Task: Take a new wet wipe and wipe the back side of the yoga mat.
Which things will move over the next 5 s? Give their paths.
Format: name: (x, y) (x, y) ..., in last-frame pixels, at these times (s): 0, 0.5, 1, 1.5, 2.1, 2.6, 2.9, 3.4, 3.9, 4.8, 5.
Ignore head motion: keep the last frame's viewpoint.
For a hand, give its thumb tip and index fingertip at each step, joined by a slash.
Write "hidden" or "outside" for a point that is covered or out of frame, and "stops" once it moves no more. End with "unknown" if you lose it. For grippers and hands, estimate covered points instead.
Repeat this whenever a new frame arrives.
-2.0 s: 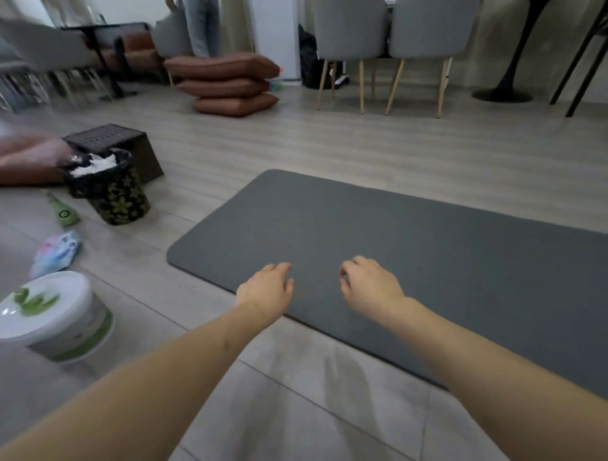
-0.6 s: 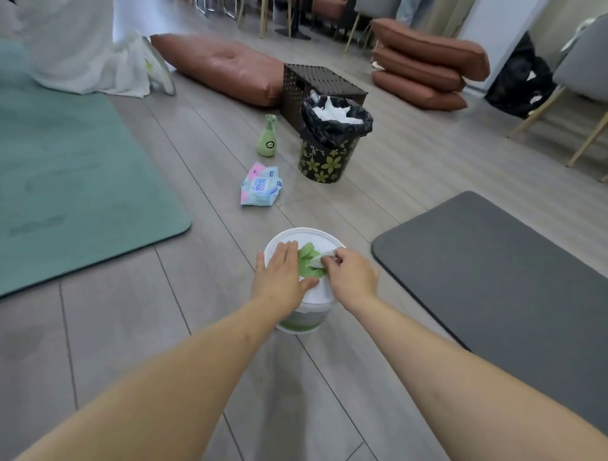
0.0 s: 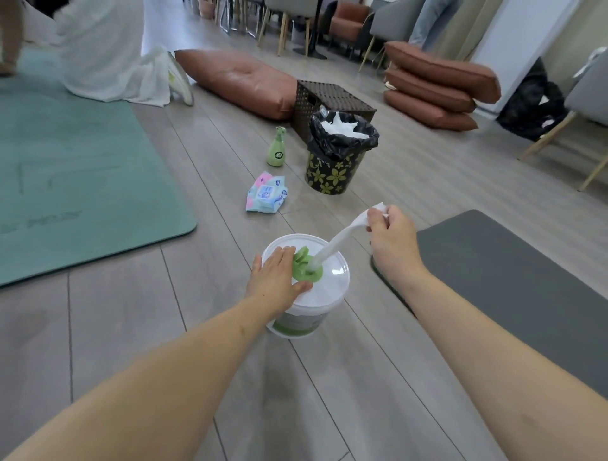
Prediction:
white wet wipe: (348, 233) (359, 260) (362, 277) (365, 280) (414, 253) (465, 276) outside outside hidden hidden hidden
left hand: (310, 278)/(292, 243) (314, 267)/(318, 251) (314, 265)/(316, 268) (318, 269)/(324, 269) (317, 272)/(324, 273) (397, 257)/(398, 250) outside outside outside unknown
right hand: (377, 209)/(374, 226) (371, 239)/(367, 242) (375, 253)/(370, 255) (376, 255)/(373, 263) (438, 212)/(432, 226) (499, 265)/(480, 277) outside outside unknown

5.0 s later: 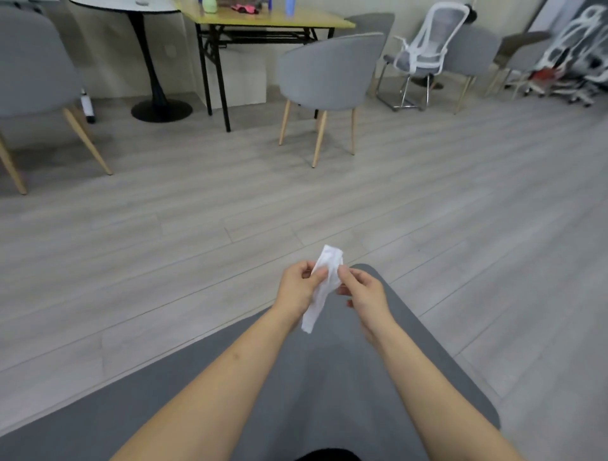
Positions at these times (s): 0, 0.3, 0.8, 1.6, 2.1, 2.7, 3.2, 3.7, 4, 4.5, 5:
white wet wipe: (324, 283) (342, 280) (359, 279) (363, 287) (375, 311) (336, 306) (331, 304) (320, 301) (338, 293) (348, 290) (347, 286)
left hand: (325, 270)/(324, 275) (337, 261)/(334, 267) (353, 259)/(343, 266) (346, 284)/(339, 276) (361, 313)/(353, 298) (325, 311)/(319, 299) (298, 316)/(289, 307) (296, 318)/(289, 309) (296, 319)/(291, 314) (310, 327)/(300, 318) (308, 329)/(298, 319)
right hand: (340, 269)/(336, 272) (363, 257)/(357, 267) (366, 260)/(361, 266) (378, 267)/(374, 272) (385, 289)/(382, 295) (342, 291)/(341, 293) (323, 307)/(321, 294) (312, 303)/(309, 291) (330, 296)/(327, 285) (340, 290)/(336, 280) (341, 285)/(337, 274)

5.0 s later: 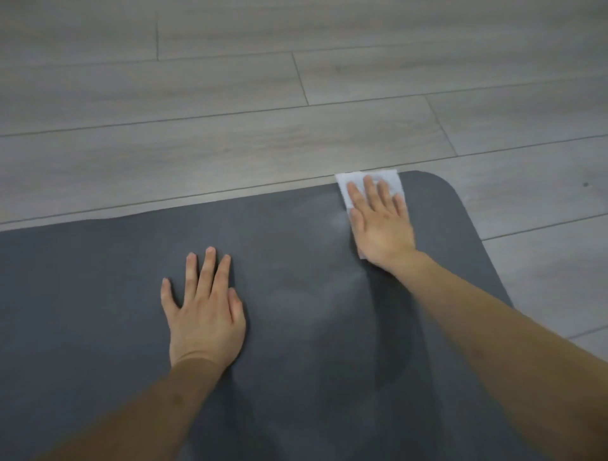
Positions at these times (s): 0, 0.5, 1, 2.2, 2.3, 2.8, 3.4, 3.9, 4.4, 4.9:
white wet wipe: (373, 215) (309, 237) (442, 270) (379, 249) (344, 250) (367, 267) (410, 270) (456, 255) (276, 231) (343, 372)
left hand: (228, 290)/(220, 259) (227, 290)/(220, 258) (227, 290)/(221, 259) (223, 294)/(214, 258) (222, 294)/(214, 257) (224, 292)/(213, 256) (224, 291)/(212, 256) (223, 292)/(210, 257) (223, 293)/(211, 256) (224, 312)/(225, 283)
right hand: (358, 208)/(357, 180) (293, 242)/(285, 213) (421, 264)/(425, 234) (360, 240)/(365, 211) (321, 245)/(327, 213) (344, 260)/(353, 228) (387, 262)/(394, 231) (435, 246)/(443, 219) (256, 233)/(253, 203) (327, 400)/(323, 351)

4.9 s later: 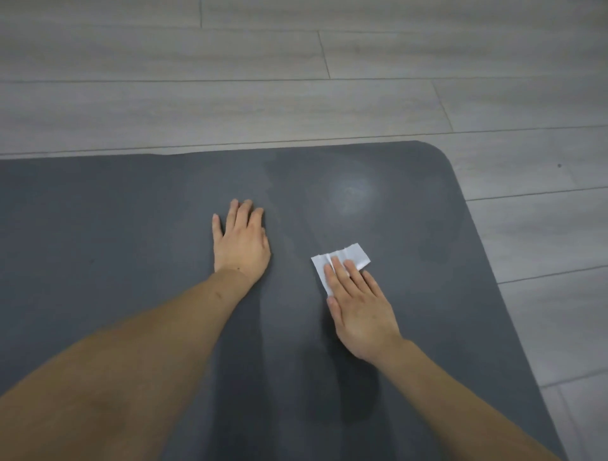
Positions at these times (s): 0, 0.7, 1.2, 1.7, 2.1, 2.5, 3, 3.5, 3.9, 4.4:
white wet wipe: (347, 278) (316, 233) (352, 272) (423, 265) (441, 251) (438, 306) (463, 276) (391, 291) (329, 320) (337, 322)
left hand: (257, 230)/(257, 211) (262, 295)/(256, 262) stops
right hand: (334, 294)/(332, 264) (296, 238)/(297, 210) (330, 273)/(336, 244) (397, 257)/(408, 233) (421, 241)/(427, 218) (413, 300)/(422, 273) (439, 271)/(447, 245) (373, 293)/(371, 263) (305, 334)/(302, 299) (320, 329)/(320, 295)

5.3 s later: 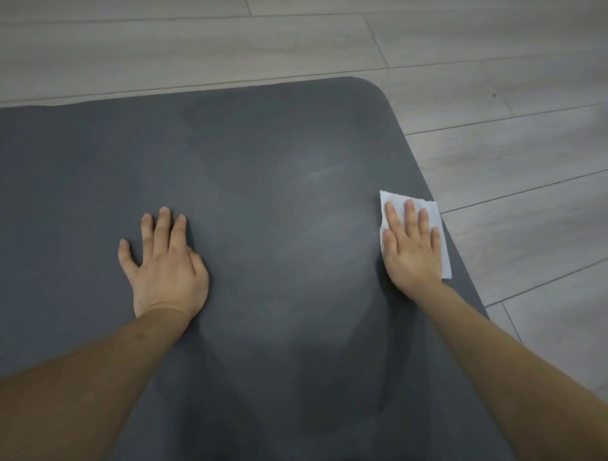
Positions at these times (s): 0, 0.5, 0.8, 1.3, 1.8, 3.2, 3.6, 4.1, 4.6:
white wet wipe: (414, 237) (279, 267) (284, 300) (284, 307) (281, 317) (283, 342) (442, 286) (461, 318) (392, 358)
left hand: (185, 251)/(174, 219) (185, 251)/(175, 218) (187, 251)/(177, 218) (194, 285)/(188, 255) (206, 366)/(194, 323) (202, 366)/(194, 324) stops
right hand: (392, 231)/(395, 205) (256, 276)/(248, 242) (261, 314)/(252, 277) (258, 317)/(247, 283) (266, 359)/(258, 320) (251, 354)/(247, 313) (418, 274)/(426, 245) (439, 306)/(442, 273) (374, 361)/(368, 312)

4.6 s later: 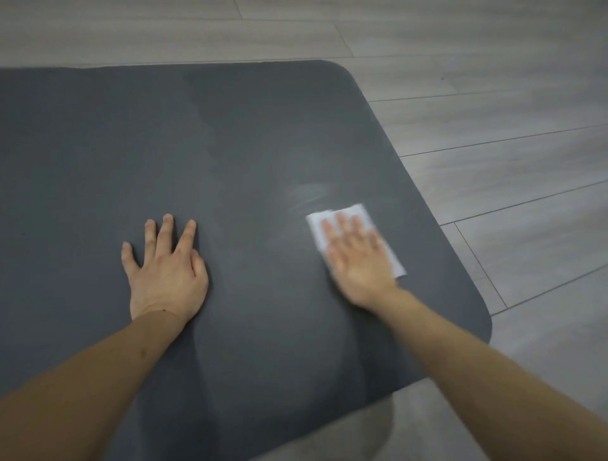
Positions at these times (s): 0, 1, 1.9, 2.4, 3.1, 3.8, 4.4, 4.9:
white wet wipe: (354, 247) (269, 277) (267, 247) (424, 285) (408, 293) (447, 320) (365, 360) (274, 380)
left hand: (189, 251)/(184, 221) (185, 252)/(180, 223) (187, 259)/(191, 239) (212, 289)/(206, 262) (214, 290)/(204, 261) (212, 294)/(204, 263) (210, 296)/(205, 265) (198, 304)/(201, 268)
right hand: (338, 245)/(335, 215) (239, 291)/(238, 253) (239, 249)/(235, 220) (405, 272)/(410, 245) (379, 280)/(385, 251) (427, 307)/(428, 275) (347, 351)/(338, 312) (240, 393)/(225, 350)

